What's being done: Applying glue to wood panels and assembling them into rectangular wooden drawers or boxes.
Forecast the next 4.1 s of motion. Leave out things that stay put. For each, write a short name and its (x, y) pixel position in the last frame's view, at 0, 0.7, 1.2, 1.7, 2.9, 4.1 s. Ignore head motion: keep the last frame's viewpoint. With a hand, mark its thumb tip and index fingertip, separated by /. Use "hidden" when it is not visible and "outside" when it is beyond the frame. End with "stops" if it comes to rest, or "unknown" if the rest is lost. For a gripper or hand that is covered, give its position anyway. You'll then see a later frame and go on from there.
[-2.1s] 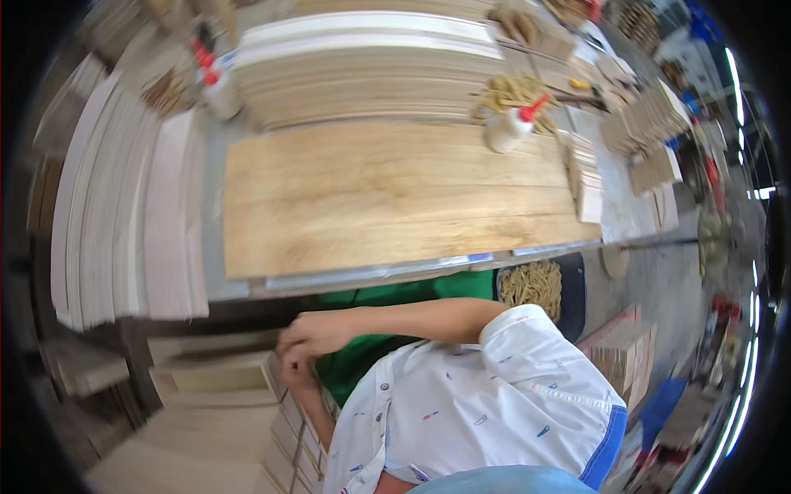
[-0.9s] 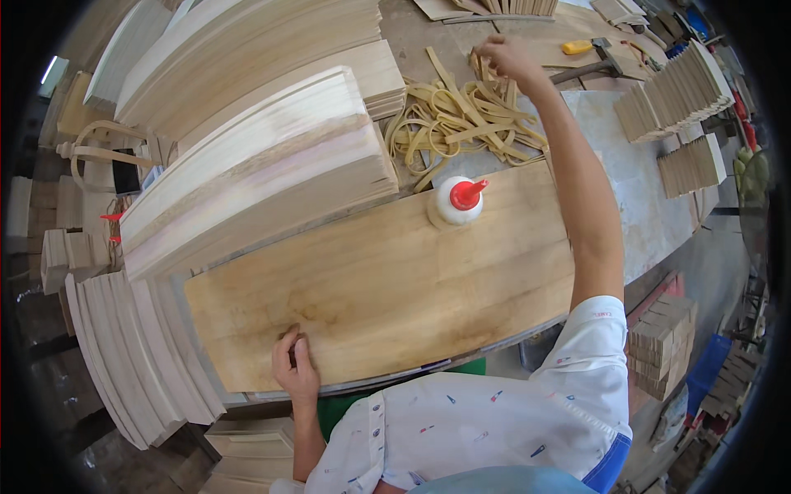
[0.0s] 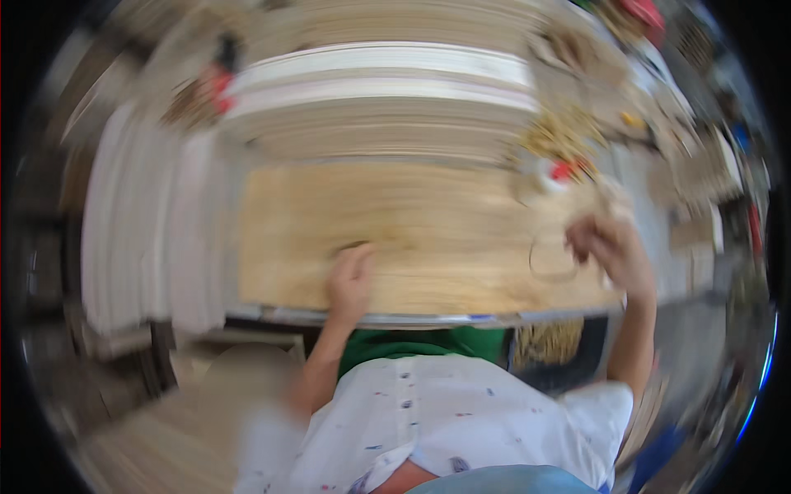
long wood panel with brown stripe: (383, 74) (383, 74) (383, 74) (395, 68) (407, 288) (409, 274)
left hand: (368, 259)/(368, 250) (380, 255)/(380, 244) (294, 215)/(295, 213) (270, 87)/(250, 80) (319, 311)/(293, 271) (324, 302)/(300, 241)
right hand: (577, 233)/(569, 234) (180, 68)/(178, 59) (526, 196)/(518, 206) (523, 91)/(532, 86) (503, 321)/(515, 289) (501, 303)/(519, 249)

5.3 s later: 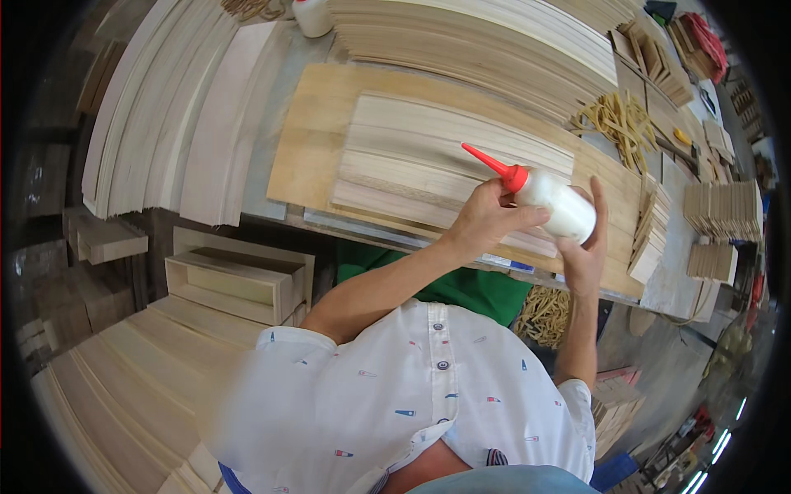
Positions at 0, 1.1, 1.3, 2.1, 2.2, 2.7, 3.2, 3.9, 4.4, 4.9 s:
white glue bottle with red nozzle: (551, 204) (449, 71) (442, 71) (460, 76) (479, 83) (579, 135) (626, 166) (492, 137) (426, 122) (465, 139)
left hand: (546, 219)/(541, 182) (420, 226)/(432, 156) (419, 228)/(431, 156) (418, 227)/(430, 155) (417, 228)/(430, 155) (410, 225)/(425, 158) (408, 226)/(424, 155) (351, 192)/(354, 125) stops
right hand: (552, 238)/(579, 180) (434, 73)/(457, 53) (426, 74)/(449, 53) (448, 82)/(469, 55) (469, 89)/(489, 61) (578, 143)/(598, 121) (628, 172)/(643, 157) (490, 145)/(500, 119) (405, 132)/(432, 100) (447, 151)/(476, 115)

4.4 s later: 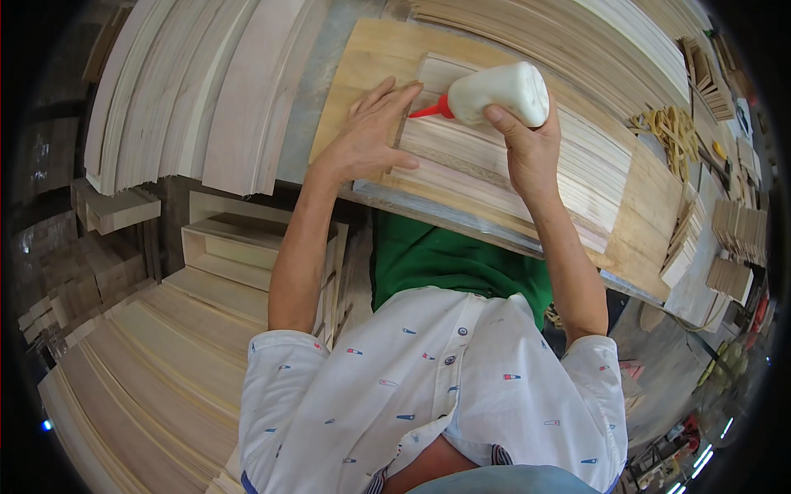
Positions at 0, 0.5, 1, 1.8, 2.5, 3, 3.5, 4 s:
white glue bottle with red nozzle: (496, 96) (537, 121) (638, 202) (677, 238) (663, 203) (659, 218) (656, 238) (650, 259)
left hand: (410, 164)/(417, 88) (409, 163)/(415, 88) (401, 162)/(412, 88) (426, 171)/(448, 98) (491, 219)/(539, 159) stops
right hand: (488, 107)/(513, 75) (528, 134)/(557, 100) (632, 213)/(658, 189) (678, 244)/(683, 228) (669, 206)/(668, 200) (664, 221)/(665, 214) (661, 241)/(663, 233) (655, 263)/(657, 254)

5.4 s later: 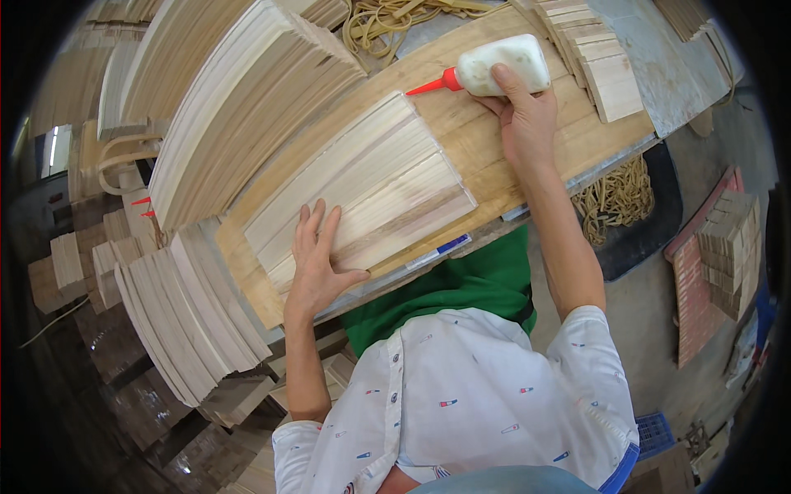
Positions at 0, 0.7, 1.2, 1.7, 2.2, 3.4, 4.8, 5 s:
white glue bottle with red nozzle: (501, 67) (535, 112) (486, 90) (237, 274) (241, 280) (207, 220) (503, 60) (425, 97)
left hand: (361, 280)/(337, 208) (364, 279)/(338, 207) (383, 261)/(347, 202) (399, 244)/(346, 204) (405, 235)/(355, 194) (395, 241)/(349, 198) (392, 257)/(346, 205) (256, 261)/(228, 255)
right hand: (501, 67)/(502, 55) (539, 110)/(539, 92) (503, 97)/(488, 61) (247, 268)/(232, 238) (251, 279)/(239, 247) (211, 214)/(201, 193) (480, 62)/(469, 43) (421, 121)/(400, 94)

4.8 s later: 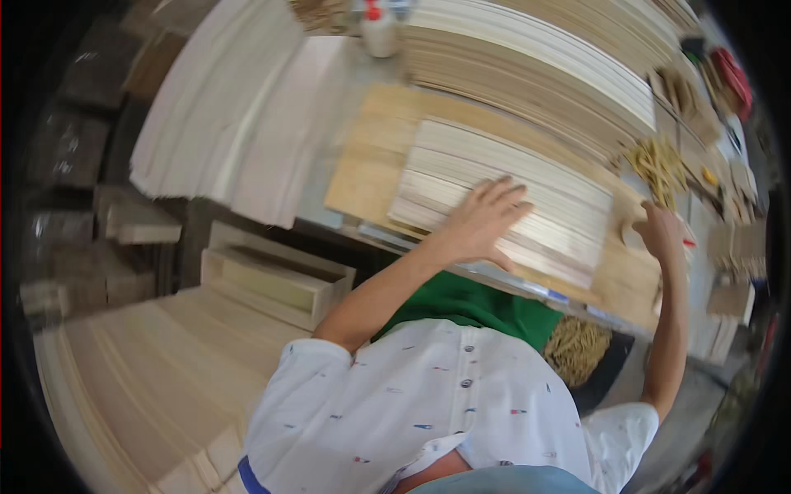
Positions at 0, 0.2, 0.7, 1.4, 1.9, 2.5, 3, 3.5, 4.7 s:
white glue bottle with red nozzle: (651, 235) (638, 220) stops
thin pinkish plywood sheet: (284, 126) (284, 126) (269, 115) (531, 216) (540, 205) (530, 197) (519, 196) (514, 196) (526, 205)
left hand: (506, 264)/(529, 205) (393, 149)/(370, 113) (271, 137)/(252, 124) (459, 193)/(466, 182) (488, 185)/(492, 176) (494, 181)/(500, 171) (486, 184)/(494, 175) (466, 180)/(476, 169) (515, 202)/(522, 196)
right hand: (640, 222)/(643, 208) (617, 222)/(621, 200) (597, 259)/(600, 236) (609, 251)/(621, 222) (612, 239)/(610, 228) (613, 237)/(613, 227) (614, 237)/(612, 227) (612, 237)/(611, 228) (664, 302)/(667, 302)

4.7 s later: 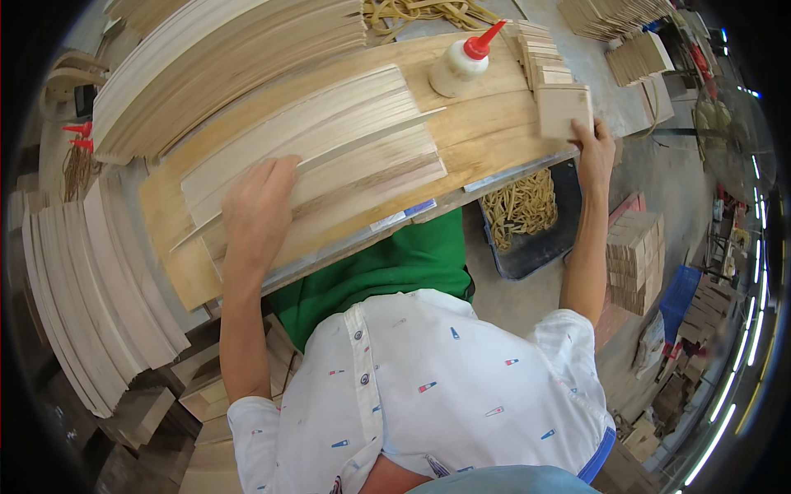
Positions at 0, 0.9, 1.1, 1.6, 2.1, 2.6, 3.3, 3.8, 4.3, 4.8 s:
small square wood piece: (565, 111) (456, 138) (455, 138) (451, 138) (445, 139) (445, 139) (456, 138) (452, 143) (447, 147) (447, 147)
small square wood piece: hidden (556, 94) (556, 94) (556, 94) (555, 90) (550, 161) (191, 271) stops
left hand: (291, 176)/(293, 165) (296, 171)/(296, 161) (296, 172)/(295, 161) (292, 172)/(297, 157) (296, 198)/(285, 155) (452, 255)/(442, 199) (201, 282)/(196, 274) (213, 276)/(196, 266) (185, 293)/(137, 249) (244, 175)/(237, 129)
right hand: (570, 120)/(575, 116) (457, 151)/(467, 127) (455, 154)/(465, 130) (450, 156)/(460, 128) (539, 103)/(576, 85) (532, 202)/(546, 128) (480, 128)/(475, 101) unknown

